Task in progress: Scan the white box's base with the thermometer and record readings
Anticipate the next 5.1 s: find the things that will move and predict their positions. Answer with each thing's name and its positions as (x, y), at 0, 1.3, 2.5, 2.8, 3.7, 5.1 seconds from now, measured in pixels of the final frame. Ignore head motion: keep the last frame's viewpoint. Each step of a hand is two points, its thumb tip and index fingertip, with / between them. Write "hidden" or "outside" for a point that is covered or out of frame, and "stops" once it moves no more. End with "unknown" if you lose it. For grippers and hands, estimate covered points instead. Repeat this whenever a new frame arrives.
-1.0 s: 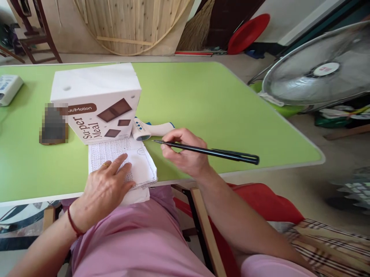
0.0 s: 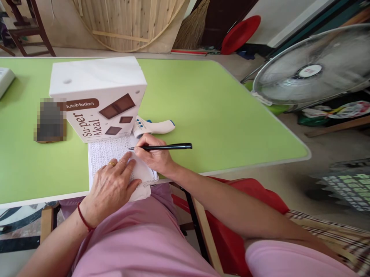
black pen: (161, 147) (162, 147) (165, 146) (165, 146) (163, 147) (170, 145)

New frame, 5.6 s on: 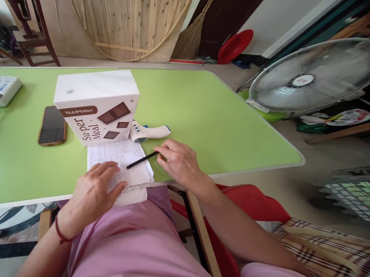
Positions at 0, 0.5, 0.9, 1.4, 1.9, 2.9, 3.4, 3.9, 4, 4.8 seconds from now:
white NutriMotion box: (97, 106) (98, 112) (99, 116) (111, 122) (110, 121) (111, 122) (111, 123) (109, 124) (109, 124) (101, 115)
white and blue infrared thermometer: (147, 132) (147, 132) (143, 131) (142, 169) (127, 168) (125, 169) (124, 170) (155, 153) (179, 123) (142, 135)
right hand: (161, 151)/(154, 151) (146, 155)/(141, 150) (150, 138)/(141, 130) (128, 186)/(131, 178) (115, 181)/(119, 178) (112, 181)/(116, 180) (111, 182)/(114, 179) (145, 170)/(146, 168) (162, 147)/(162, 136) (149, 141)/(141, 129)

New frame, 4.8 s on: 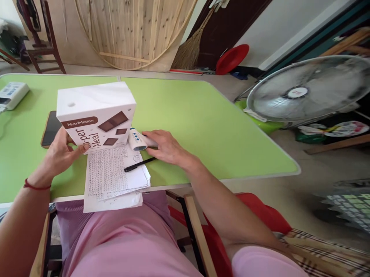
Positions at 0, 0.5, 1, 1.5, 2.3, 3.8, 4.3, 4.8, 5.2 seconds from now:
white NutriMotion box: (103, 120) (98, 114) stops
black pen: (140, 163) (142, 160) (157, 155) (154, 159) stops
right hand: (148, 147)/(141, 135) (154, 158)/(152, 160) (136, 157)/(137, 156) (134, 158)/(137, 161) (135, 159)/(138, 162) (136, 158)/(139, 161) stops

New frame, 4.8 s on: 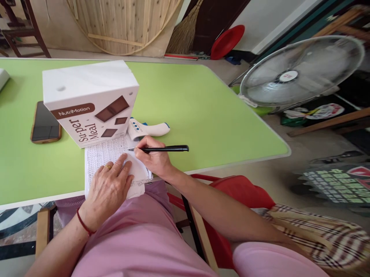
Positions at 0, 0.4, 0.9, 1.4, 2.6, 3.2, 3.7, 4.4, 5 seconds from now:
white NutriMotion box: (92, 102) (92, 102) (92, 102) (92, 102) hidden (94, 114) (110, 127) (107, 127) (106, 127)
black pen: (159, 148) (160, 148) (159, 148) (163, 149) (141, 156) stops
white and blue infrared thermometer: (146, 129) (146, 129) (146, 129) (146, 129) (146, 129) (190, 132) (132, 174) (128, 171) (127, 170)
right hand: (136, 149)/(140, 152) (137, 148)/(140, 151) (136, 149)/(139, 152) (139, 147)/(141, 150) (152, 136)/(141, 124) (160, 155)/(158, 138) (116, 194)/(120, 190) (112, 188)/(116, 187) (110, 187)/(114, 186)

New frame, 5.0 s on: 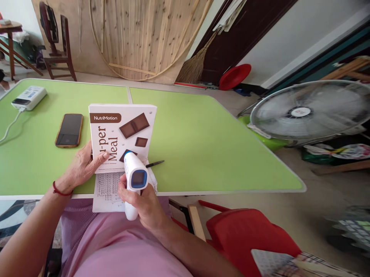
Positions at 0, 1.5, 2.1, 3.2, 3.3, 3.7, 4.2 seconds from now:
white NutriMotion box: (121, 138) (109, 127) (106, 122) (108, 119) stops
black pen: (150, 165) (150, 165) (150, 165) (168, 160) (168, 164) (163, 165) (162, 166)
white and blue infrared thermometer: (135, 178) (145, 169) (147, 145) (155, 145) stops
left hand: (108, 152)/(109, 150) (103, 147)/(98, 139) (98, 147)/(86, 133) (137, 186)/(140, 178) stops
right hand: (119, 191)/(121, 191) (136, 182)/(138, 178) (152, 152)/(149, 141) (143, 162)/(143, 161) (143, 162)/(145, 164) (142, 162)/(144, 167) (141, 163)/(143, 167)

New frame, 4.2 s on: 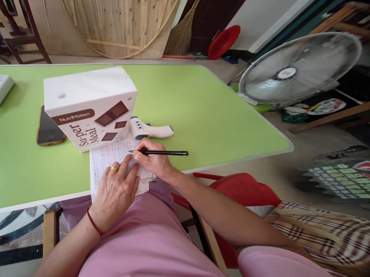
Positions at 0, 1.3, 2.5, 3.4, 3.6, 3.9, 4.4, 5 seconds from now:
black pen: (158, 152) (160, 152) (164, 151) (162, 150) (161, 150) (161, 151) (171, 153) (145, 150)
left hand: (136, 177)/(137, 166) (136, 176)/(136, 165) (135, 176)/(136, 166) (135, 176)/(136, 166) (135, 176)/(136, 166) (135, 176)/(136, 166) (135, 176)/(136, 166) (88, 142)/(64, 120)
right hand: (136, 152)/(139, 156) (138, 151)/(141, 155) (141, 150)/(143, 154) (139, 149)/(142, 154) (139, 150)/(142, 154) (138, 150)/(142, 154) (150, 146)/(149, 145) (163, 142)/(156, 139)

